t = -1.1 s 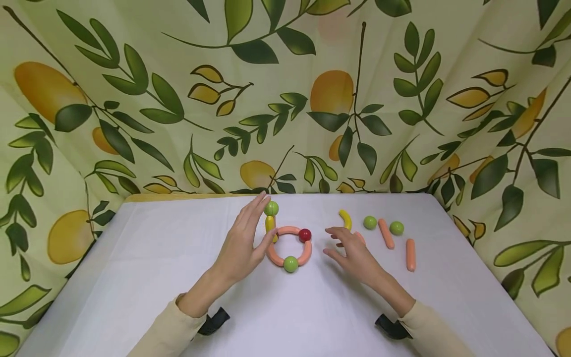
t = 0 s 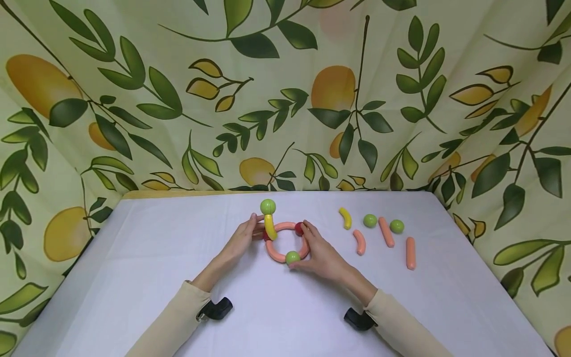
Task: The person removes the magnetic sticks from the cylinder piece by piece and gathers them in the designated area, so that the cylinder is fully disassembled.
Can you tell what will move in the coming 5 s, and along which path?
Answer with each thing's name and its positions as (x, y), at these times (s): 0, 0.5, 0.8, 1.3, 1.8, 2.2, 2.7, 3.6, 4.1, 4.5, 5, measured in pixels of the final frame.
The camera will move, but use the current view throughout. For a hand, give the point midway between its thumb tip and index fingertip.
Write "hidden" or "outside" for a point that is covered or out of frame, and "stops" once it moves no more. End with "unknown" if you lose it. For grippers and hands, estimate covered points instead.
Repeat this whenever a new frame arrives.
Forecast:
long yellow curved stick: (269, 227) (276, 232) (282, 234) (288, 232) (289, 232) (289, 232) (288, 231) (288, 233) (313, 232) (344, 237) (376, 249)
green magnetic ball: (268, 206) (268, 214) (271, 218) stops
straight pink stick: (269, 222) (268, 231) (270, 234) stops
red magnetic ball: (268, 236) (268, 242) (270, 247) stops
left hand: (263, 216) (264, 224) (265, 230) (266, 234) (269, 219) (278, 219) stops
right hand: (297, 246) (303, 244) (308, 242) (311, 237) (314, 227) (302, 230) (289, 235) (289, 234) (316, 232) (349, 235) (380, 247)

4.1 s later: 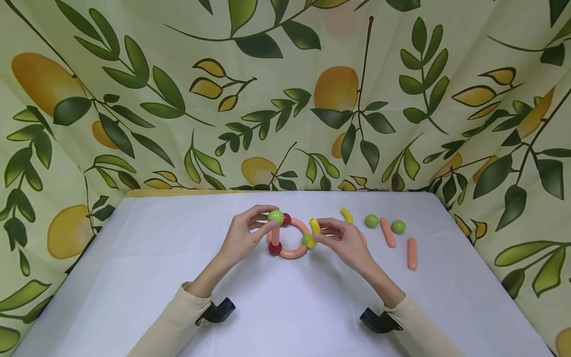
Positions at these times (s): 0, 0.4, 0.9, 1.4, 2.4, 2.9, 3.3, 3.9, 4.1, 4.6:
long yellow curved stick: (315, 232) (346, 237) (378, 249) (378, 257) stops
left hand: (279, 219) (280, 220) (280, 221) (279, 220) (279, 219) (276, 228) (276, 234) (279, 239) stops
right hand: (317, 231) (351, 235) (381, 247) (386, 255) (370, 238) (335, 225) (309, 220) (283, 223) (280, 224) (277, 224)

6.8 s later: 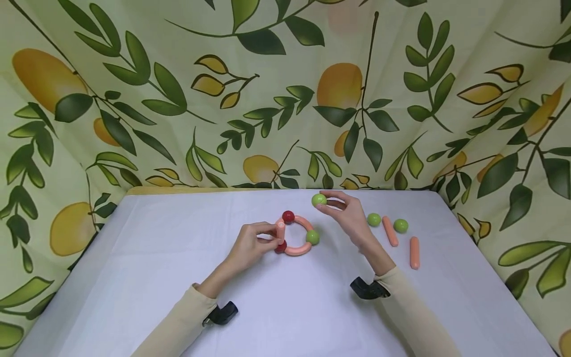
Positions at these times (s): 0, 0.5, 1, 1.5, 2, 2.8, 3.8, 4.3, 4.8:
green magnetic ball: (319, 201) (352, 199) (359, 201) (358, 206) (358, 206) stops
straight pink stick: (280, 232) (279, 232) (280, 232) (280, 232) (279, 232) (279, 231) (280, 232) (288, 239) (297, 240)
red magnetic ball: (280, 246) (280, 246) (280, 246) (280, 246) (280, 246) (280, 246) (280, 247) (287, 252) (295, 254)
left hand: (284, 238) (284, 238) (284, 238) (284, 237) (283, 238) (282, 237) (283, 245) (286, 257) (287, 257)
right hand: (321, 201) (356, 197) (364, 198) (364, 203) (364, 204) (356, 203) (314, 238) (313, 230) (312, 224)

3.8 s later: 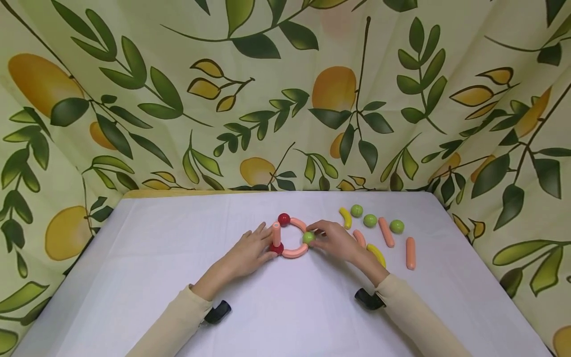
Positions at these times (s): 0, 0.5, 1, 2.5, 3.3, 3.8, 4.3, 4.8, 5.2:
straight pink stick: (277, 234) (285, 240) (293, 241) (294, 240) (298, 234) (331, 231) (385, 242) (426, 240) (430, 239)
red magnetic ball: (277, 249) (284, 254) (291, 255) stops
left hand: (280, 247) (283, 259) (284, 259) (295, 248) (294, 251) unknown
right hand: (311, 239) (309, 231) (309, 226) (295, 239) (303, 224) (337, 220) (393, 229) (434, 231) (439, 230)

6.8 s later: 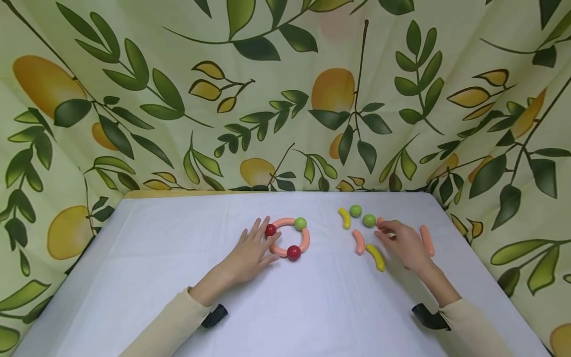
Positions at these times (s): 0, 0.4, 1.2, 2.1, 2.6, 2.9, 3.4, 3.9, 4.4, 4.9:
red magnetic ball: (294, 253) (294, 253) (294, 253) (294, 251) (296, 248) (295, 249) (296, 247) (301, 243) (319, 237) (347, 230)
left hand: (282, 247) (284, 256) (284, 266) stops
right hand: (382, 231) (343, 239) (305, 248) (293, 256) (294, 253) (294, 253) (296, 251) (302, 246) (320, 242) (349, 233)

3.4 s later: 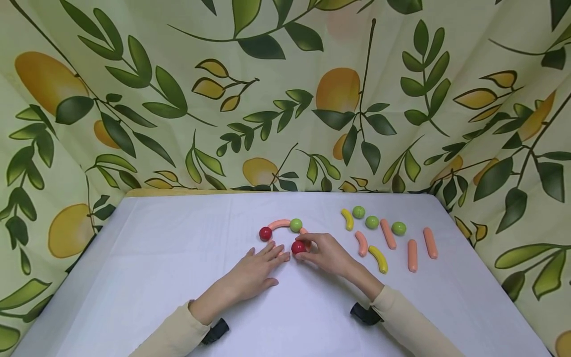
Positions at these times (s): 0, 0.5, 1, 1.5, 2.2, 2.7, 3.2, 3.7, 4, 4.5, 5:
red magnetic ball: (299, 248) (304, 244) (322, 239) (350, 232) (383, 216) (394, 210) (395, 207) (397, 209) (397, 212) stops
right hand: (298, 252) (304, 247) (323, 243) (352, 234) (387, 216) (398, 208) (399, 204) (403, 208) stops

